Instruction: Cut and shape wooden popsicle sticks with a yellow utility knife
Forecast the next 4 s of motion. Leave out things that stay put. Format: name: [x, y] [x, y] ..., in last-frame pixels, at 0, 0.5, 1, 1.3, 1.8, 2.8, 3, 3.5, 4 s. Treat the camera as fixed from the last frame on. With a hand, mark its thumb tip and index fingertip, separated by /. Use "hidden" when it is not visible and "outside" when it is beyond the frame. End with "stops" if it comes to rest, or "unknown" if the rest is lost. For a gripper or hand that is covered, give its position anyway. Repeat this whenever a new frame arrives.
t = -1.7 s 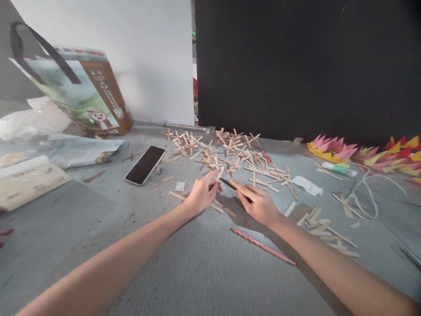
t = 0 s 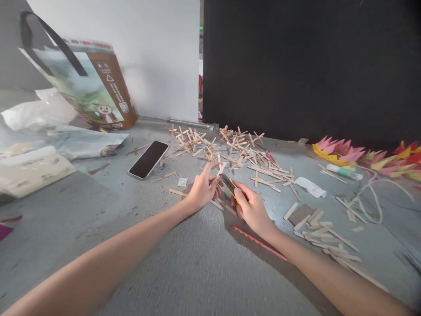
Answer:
yellow utility knife: [232, 188] [232, 194] [236, 193] [246, 184] [246, 195] [249, 198] [246, 195] [243, 192] [242, 192]
wooden popsicle stick piece: [220, 171] [219, 172] [217, 168] [215, 164] [222, 174] [233, 190] [235, 187] [235, 186] [235, 183]
left hand: [222, 177]/[221, 166] [220, 177]/[225, 166] [219, 177]/[221, 163] [216, 172]/[219, 168] [224, 179]/[227, 180] [232, 198]/[237, 193] [233, 198]/[237, 194] [232, 195]/[231, 201] [234, 193]/[233, 197]
right hand: [237, 189]/[228, 184] [232, 192]/[225, 186] [237, 191]/[229, 188] [241, 186]/[238, 182] [238, 196]/[239, 196] [243, 195]/[239, 192] [242, 193]/[238, 190] [237, 192]/[236, 189] [236, 193]/[236, 190]

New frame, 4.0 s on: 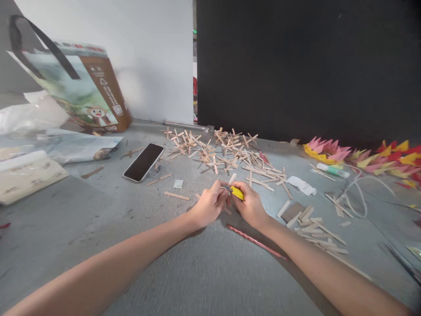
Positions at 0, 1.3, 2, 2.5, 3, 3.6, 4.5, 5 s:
yellow utility knife: [237, 192] [237, 184] [237, 183] [243, 189] [245, 190] stops
wooden popsicle stick piece: [230, 183] [222, 175] [224, 176] [233, 184] stops
left hand: [229, 193]/[228, 197] [224, 181]/[221, 184] [224, 183]/[221, 185] [230, 188]/[225, 193] stops
right hand: [231, 193]/[230, 190] [241, 185]/[230, 178] [242, 185]/[231, 178] [235, 191]/[232, 189] [235, 189]/[233, 193] [235, 189]/[233, 192] [235, 188]/[236, 195] [235, 187]/[237, 196]

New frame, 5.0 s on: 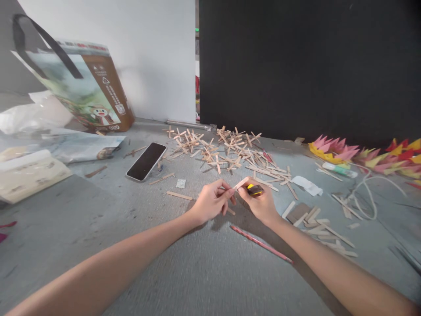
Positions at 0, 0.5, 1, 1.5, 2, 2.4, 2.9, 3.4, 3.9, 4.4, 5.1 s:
yellow utility knife: [253, 189] [254, 188] [252, 186] [242, 189] [239, 185] stops
wooden popsicle stick piece: [239, 184] [223, 174] [227, 175] [229, 177] stops
left hand: [236, 190]/[230, 196] [225, 179]/[220, 186] [227, 179]/[222, 185] [228, 180]/[227, 185] [229, 182]/[229, 187] [228, 180]/[228, 186] [229, 182]/[229, 190] [232, 186]/[230, 194] [230, 184]/[229, 194] [230, 184]/[228, 194] [231, 184]/[225, 197]
right hand: [239, 187]/[241, 196] [240, 187]/[238, 191] [243, 186]/[241, 191] [239, 193]/[230, 183] stops

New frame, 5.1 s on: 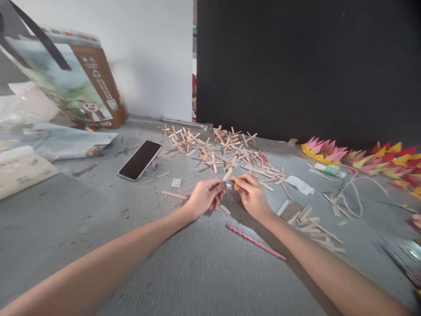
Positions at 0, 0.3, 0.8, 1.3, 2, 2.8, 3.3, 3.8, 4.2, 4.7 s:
yellow utility knife: [236, 185] [236, 185] [236, 186] [236, 185] [235, 187] [246, 204] [236, 220] [231, 219] [226, 213] [226, 212]
wooden popsicle stick piece: [227, 176] [227, 176] [227, 176] [227, 176] [223, 179] [218, 202] [211, 212] [210, 209] stops
left hand: [227, 184]/[221, 196] [227, 184]/[224, 194] [227, 184]/[223, 194] [227, 183]/[227, 192] [228, 191]/[225, 175] [223, 210]/[225, 193] [216, 227]/[219, 203] [216, 218]/[218, 202] [215, 219]/[216, 205] [215, 218]/[217, 206]
right hand: [238, 185]/[228, 180] [237, 185]/[227, 179] [237, 185]/[226, 179] [237, 185]/[226, 180] [236, 187]/[226, 183] [249, 211]/[242, 207] [239, 227]/[224, 212] [237, 223]/[222, 212] [232, 218]/[218, 207] [232, 217]/[219, 206]

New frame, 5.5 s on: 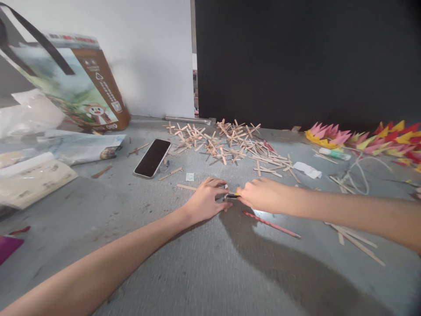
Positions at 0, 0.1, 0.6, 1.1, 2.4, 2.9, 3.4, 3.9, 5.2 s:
right hand: [247, 197]/[248, 198] [244, 195]/[247, 196] [238, 197]/[242, 198] [239, 201]/[248, 203] [237, 200]/[249, 205] stops

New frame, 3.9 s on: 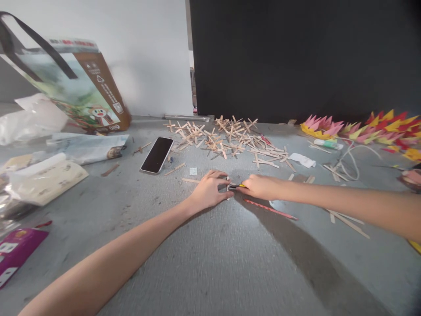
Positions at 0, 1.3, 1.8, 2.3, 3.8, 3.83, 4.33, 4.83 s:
yellow utility knife: [240, 186] [236, 186] [231, 185] [241, 185] [237, 185] [239, 185] stops
right hand: [237, 189]/[248, 195] [236, 189]/[242, 187] [234, 188]/[239, 187] [238, 190]/[246, 193] [236, 190]/[243, 188] [237, 190]/[244, 189] [237, 189]/[247, 195] [238, 189]/[247, 194]

